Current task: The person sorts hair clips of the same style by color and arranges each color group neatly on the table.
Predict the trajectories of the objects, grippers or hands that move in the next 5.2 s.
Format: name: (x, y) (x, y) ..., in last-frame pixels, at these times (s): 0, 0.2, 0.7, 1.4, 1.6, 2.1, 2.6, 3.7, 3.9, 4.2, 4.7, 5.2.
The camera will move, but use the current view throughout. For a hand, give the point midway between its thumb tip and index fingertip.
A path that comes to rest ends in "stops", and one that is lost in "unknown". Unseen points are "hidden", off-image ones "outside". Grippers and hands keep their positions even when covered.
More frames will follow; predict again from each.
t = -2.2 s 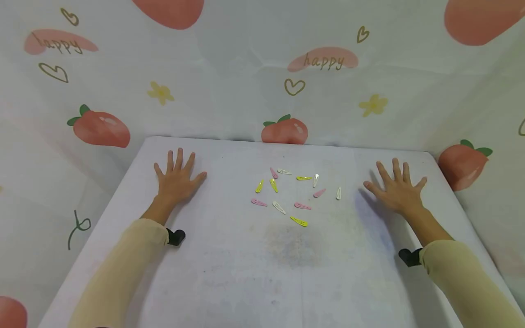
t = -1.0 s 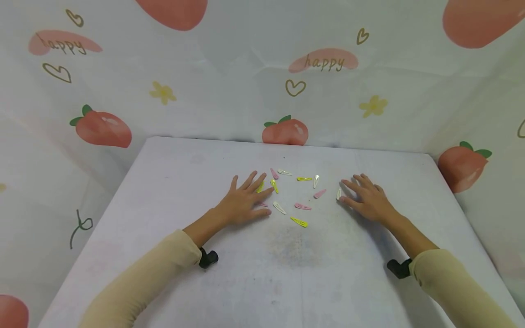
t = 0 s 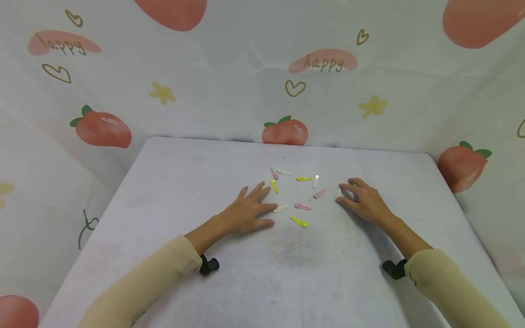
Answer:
white hair clip: (281, 209) (281, 209) (281, 207) (258, 197) (236, 195) (221, 194) (217, 195) stops
left hand: (273, 216) (274, 218) (280, 209) (256, 200) (235, 197) (217, 196) (214, 196) (278, 176) (280, 178) (282, 180) (284, 172) (284, 172)

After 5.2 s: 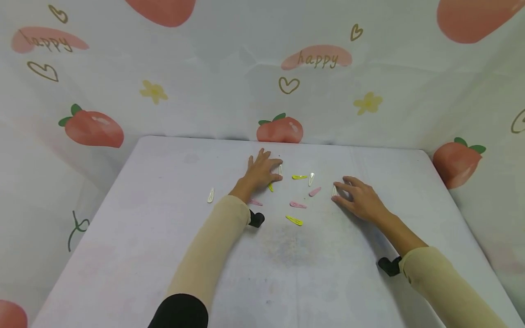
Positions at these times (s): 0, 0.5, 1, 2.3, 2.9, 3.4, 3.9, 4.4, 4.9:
white hair clip: (281, 169) (256, 179) (226, 193) (221, 196) stops
white hair clip: (334, 190) (334, 191) (334, 191) (272, 187) (229, 194) stops
left hand: (279, 170) (255, 181) (224, 194) (218, 196) stops
right hand: (334, 192) (334, 192) (334, 192) (268, 190) (226, 196) (225, 197) (273, 182) (309, 182) (311, 188)

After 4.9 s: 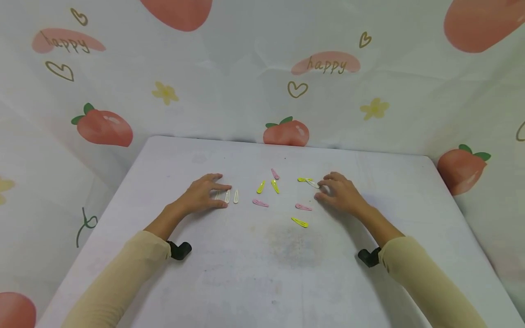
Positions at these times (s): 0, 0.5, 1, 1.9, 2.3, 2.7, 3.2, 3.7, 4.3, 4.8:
white hair clip: (313, 183) (313, 183) (314, 183) (248, 193) (243, 196) stops
left hand: (225, 198) (225, 198) (225, 198) (225, 197) (225, 197) (226, 197) (225, 197) (225, 197) (225, 197) (245, 201)
right hand: (316, 191) (314, 185) (311, 185) (245, 195) (238, 198) (244, 195) (301, 192) (328, 201) (321, 195) (320, 193)

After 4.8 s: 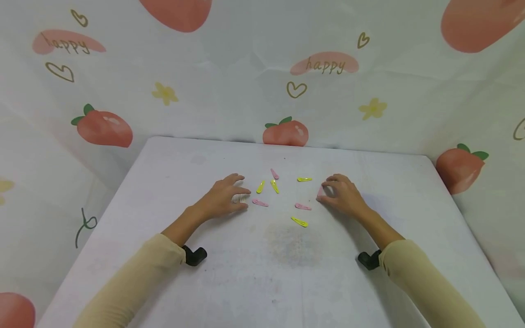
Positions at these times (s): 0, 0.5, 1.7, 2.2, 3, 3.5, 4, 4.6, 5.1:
pink hair clip: (259, 202) (261, 204) (235, 207) (214, 215) stops
pink hair clip: (275, 174) (275, 174) (275, 174) (275, 174) (275, 174) (275, 174) (274, 172) (272, 174) (251, 192)
left hand: (245, 201) (252, 210) (235, 208) (212, 217) (217, 213) (256, 177) (271, 172) (269, 173) (248, 194)

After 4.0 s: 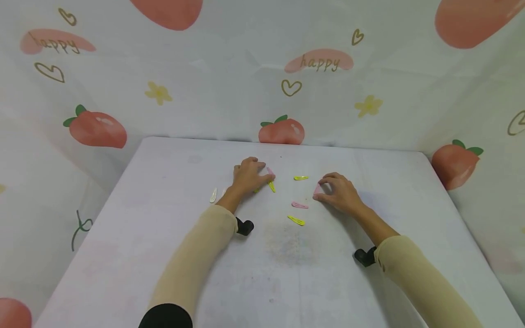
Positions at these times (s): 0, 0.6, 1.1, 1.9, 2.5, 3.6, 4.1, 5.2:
pink hair clip: (270, 171) (268, 172) (247, 192) (220, 215) hidden (220, 216) stops
pink hair clip: (299, 205) (299, 205) (299, 205) (299, 205) (299, 205) (300, 206) (300, 204) (241, 212)
left hand: (267, 170) (266, 172) (245, 193) (217, 217) (237, 209) (293, 212) (300, 207) (240, 214)

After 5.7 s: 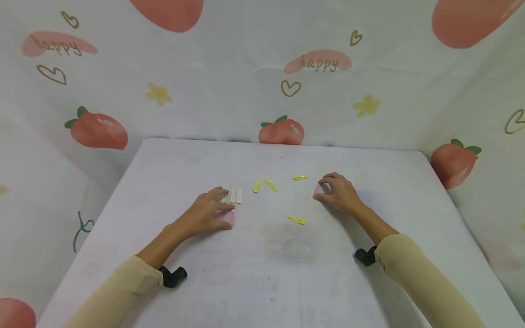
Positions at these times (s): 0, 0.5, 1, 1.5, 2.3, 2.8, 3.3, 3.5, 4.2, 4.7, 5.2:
pink hair clip: (317, 190) (274, 209) (242, 217) (242, 218) (242, 218) (242, 218) (242, 218) (242, 218) (242, 218) hidden hidden
yellow hair clip: (257, 187) (257, 187) (257, 187) (257, 187) (257, 187) (257, 187) (257, 187) (258, 187) (255, 206) (256, 215) (255, 219)
left hand: (229, 219) (228, 219) (229, 219) (228, 220) (228, 219) (236, 209) (254, 187) (255, 188) (254, 209) (254, 219) (260, 208)
right hand: (315, 191) (271, 210) (238, 220) (249, 220) (298, 229) (293, 222) stops

